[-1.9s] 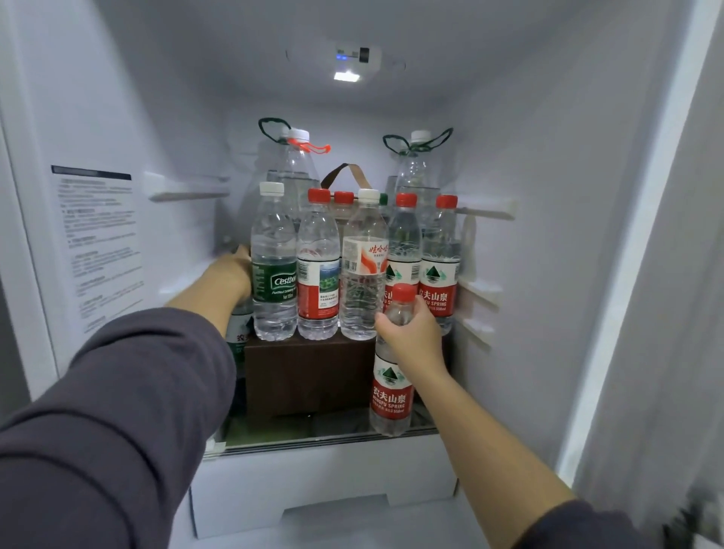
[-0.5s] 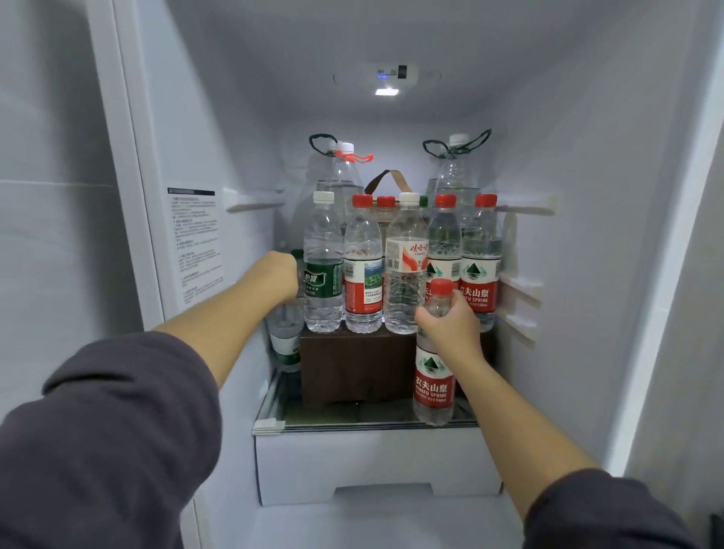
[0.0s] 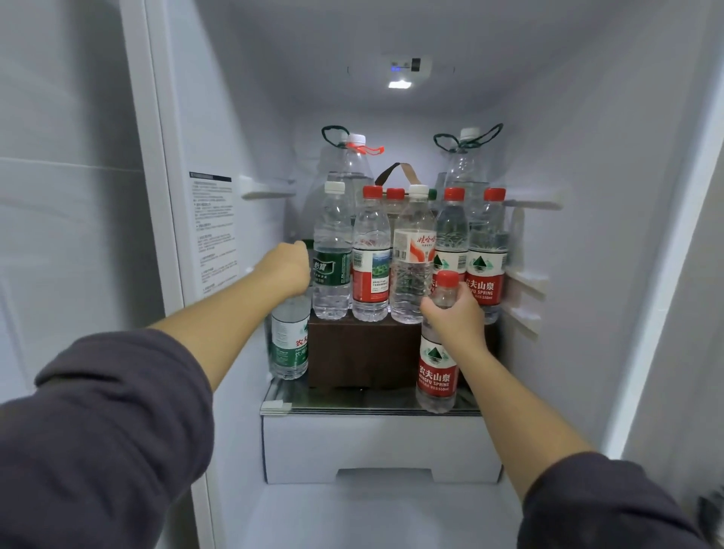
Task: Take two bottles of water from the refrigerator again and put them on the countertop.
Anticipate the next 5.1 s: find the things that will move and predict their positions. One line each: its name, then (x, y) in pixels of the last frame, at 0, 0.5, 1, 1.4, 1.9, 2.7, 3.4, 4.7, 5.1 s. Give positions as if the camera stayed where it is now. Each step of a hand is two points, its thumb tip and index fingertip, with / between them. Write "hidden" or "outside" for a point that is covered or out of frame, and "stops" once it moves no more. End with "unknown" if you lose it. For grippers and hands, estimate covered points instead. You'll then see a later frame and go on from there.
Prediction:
red-capped water bottle with red and white label: (439, 345) (439, 346) (438, 344) (442, 342) (432, 466) (431, 454) (428, 454) outside hidden
green-capped water bottle with green and white label: (291, 320) (315, 342) (334, 353) (333, 338) (356, 450) (352, 455) (351, 455) outside hidden
left hand: (301, 271)/(293, 259) (326, 269)/(324, 263) (356, 306)/(345, 259) (355, 359)/(321, 343) (378, 485)/(352, 443) (370, 490)/(344, 456) (372, 495)/(357, 459) outside unknown
right hand: (422, 300)/(432, 288) (422, 301)/(435, 287) (420, 303)/(438, 283) (414, 357)/(446, 333) (409, 495)/(434, 461) (406, 490)/(428, 457) (404, 487)/(416, 447) outside unknown

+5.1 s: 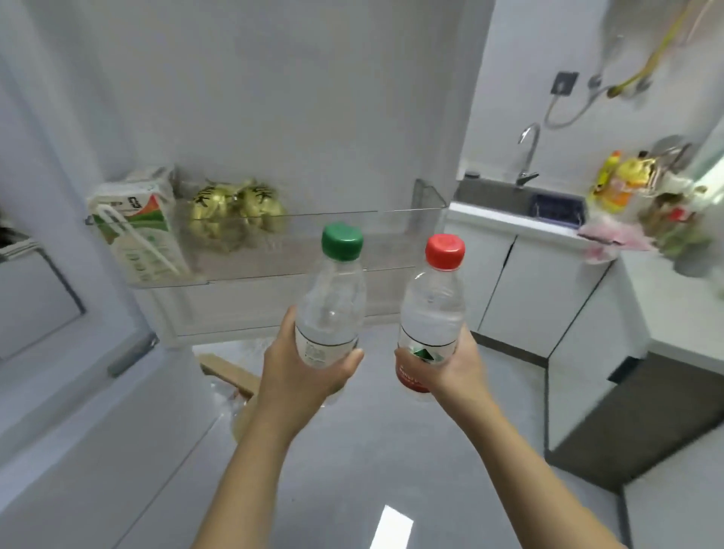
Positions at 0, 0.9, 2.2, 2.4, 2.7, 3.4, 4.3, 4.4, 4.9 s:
red-capped water bottle with red and white label: (431, 318) outside outside outside outside outside outside stops
green-capped water bottle with green and white label: (330, 315) (657, 267) outside outside outside outside outside stops
left hand: (362, 354)/(331, 312) (664, 310)/(660, 278) outside outside outside outside/(723, 301) outside stops
right hand: (397, 355)/(420, 321) (699, 321)/outside outside outside outside outside outside outside outside

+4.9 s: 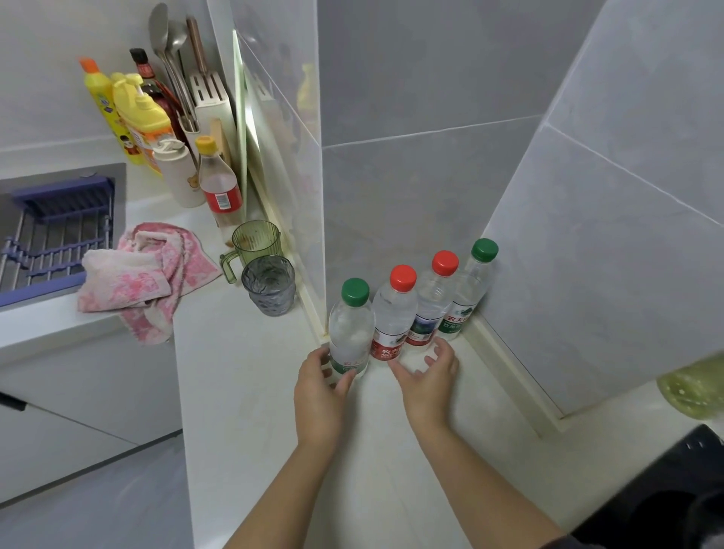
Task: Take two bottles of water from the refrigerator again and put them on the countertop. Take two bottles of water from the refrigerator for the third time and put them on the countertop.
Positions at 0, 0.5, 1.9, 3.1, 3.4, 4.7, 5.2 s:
red-capped water bottle with red and white label: (393, 316) (392, 314) (394, 313) (410, 399) (410, 399) hidden hidden
green-capped water bottle with green and white label: (351, 329) (351, 328) (352, 326) (357, 398) (357, 398) hidden hidden
left hand: (352, 369)/(330, 348) (353, 369)/(332, 351) (352, 363)/(337, 353) outside unknown
right hand: (388, 363)/(428, 339) (386, 359)/(425, 333) (388, 350)/(447, 326) outside outside unknown

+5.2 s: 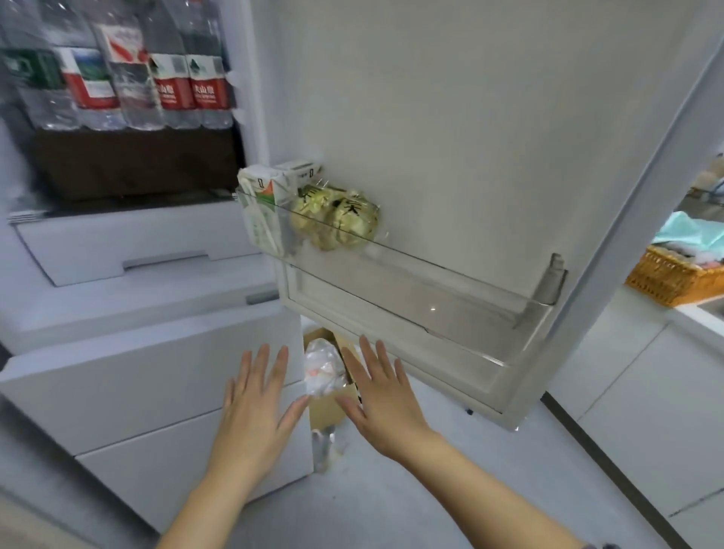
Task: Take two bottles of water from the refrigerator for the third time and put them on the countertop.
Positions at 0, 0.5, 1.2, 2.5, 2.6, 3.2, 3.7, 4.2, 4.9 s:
green-capped water bottle with green and white label: hidden hidden outside (33, 109) (33, 108) (28, 112) (20, 117) outside (38, 124)
left hand: (302, 394)/(274, 342) (224, 341)/(200, 304) (90, 219)/(74, 190) (37, 57)/(44, 56) (43, 58)/(55, 63) (23, 56)/(21, 56) (22, 93)/(11, 67) outside (43, 70)/(42, 57)
right hand: (337, 390)/(346, 344) (266, 344)/(269, 304) (134, 211)/(139, 174) (120, 146)/(112, 126) (121, 148)/(113, 127) (116, 147)/(113, 126) (94, 149)/(112, 125) (100, 149)/(113, 120) (85, 142)/(106, 130)

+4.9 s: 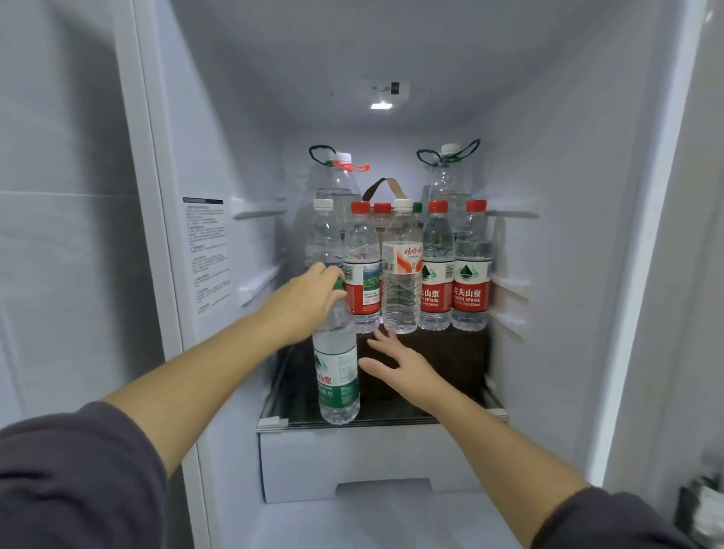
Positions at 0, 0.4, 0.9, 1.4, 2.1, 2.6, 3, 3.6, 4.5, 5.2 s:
green-capped water bottle with green and white label: (336, 353) (348, 356) (390, 339) (433, 347) (431, 348) (418, 379) (428, 471) (421, 460) (431, 476) (469, 529)
white-capped C'estbon water bottle with dark green label: (324, 251) (324, 251) (324, 251) (324, 251) (322, 267) (349, 360) (358, 475) (345, 462) (341, 478) (370, 500)
left hand: (346, 291)/(343, 276) (341, 296)/(345, 274) (311, 367)/(323, 327) (313, 368)/(321, 327) (344, 296)/(311, 284) (377, 400)/(340, 360) (382, 517)/(347, 474) (376, 503)/(339, 472) (367, 535)/(347, 470) outside/(376, 504)
right hand: (358, 357)/(365, 333) (332, 388)/(347, 361) (371, 365)/(393, 343) (412, 369)/(441, 351) (413, 351)/(446, 338) (395, 385)/(424, 363) (405, 479)/(431, 453) (405, 485)/(431, 458) (408, 507)/(426, 472) outside/(460, 517)

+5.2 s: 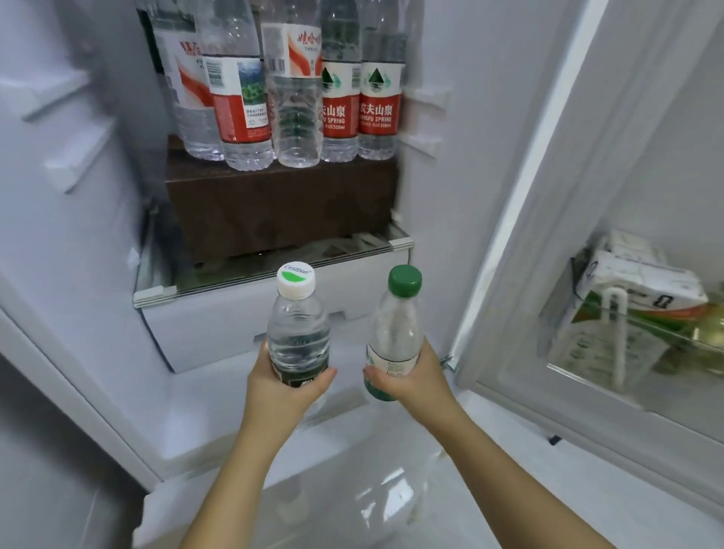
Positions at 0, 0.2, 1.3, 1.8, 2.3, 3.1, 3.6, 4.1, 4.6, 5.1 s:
green-capped water bottle with green and white label: (395, 337) (454, 374) hidden hidden hidden hidden hidden hidden hidden hidden
white-capped C'estbon water bottle with dark green label: (299, 340) (353, 371) outside hidden hidden hidden hidden hidden hidden hidden
left hand: (331, 375)/(301, 343) (390, 418)/(356, 372) outside unknown
right hand: (363, 370)/(381, 332) (421, 416)/(432, 381) unknown

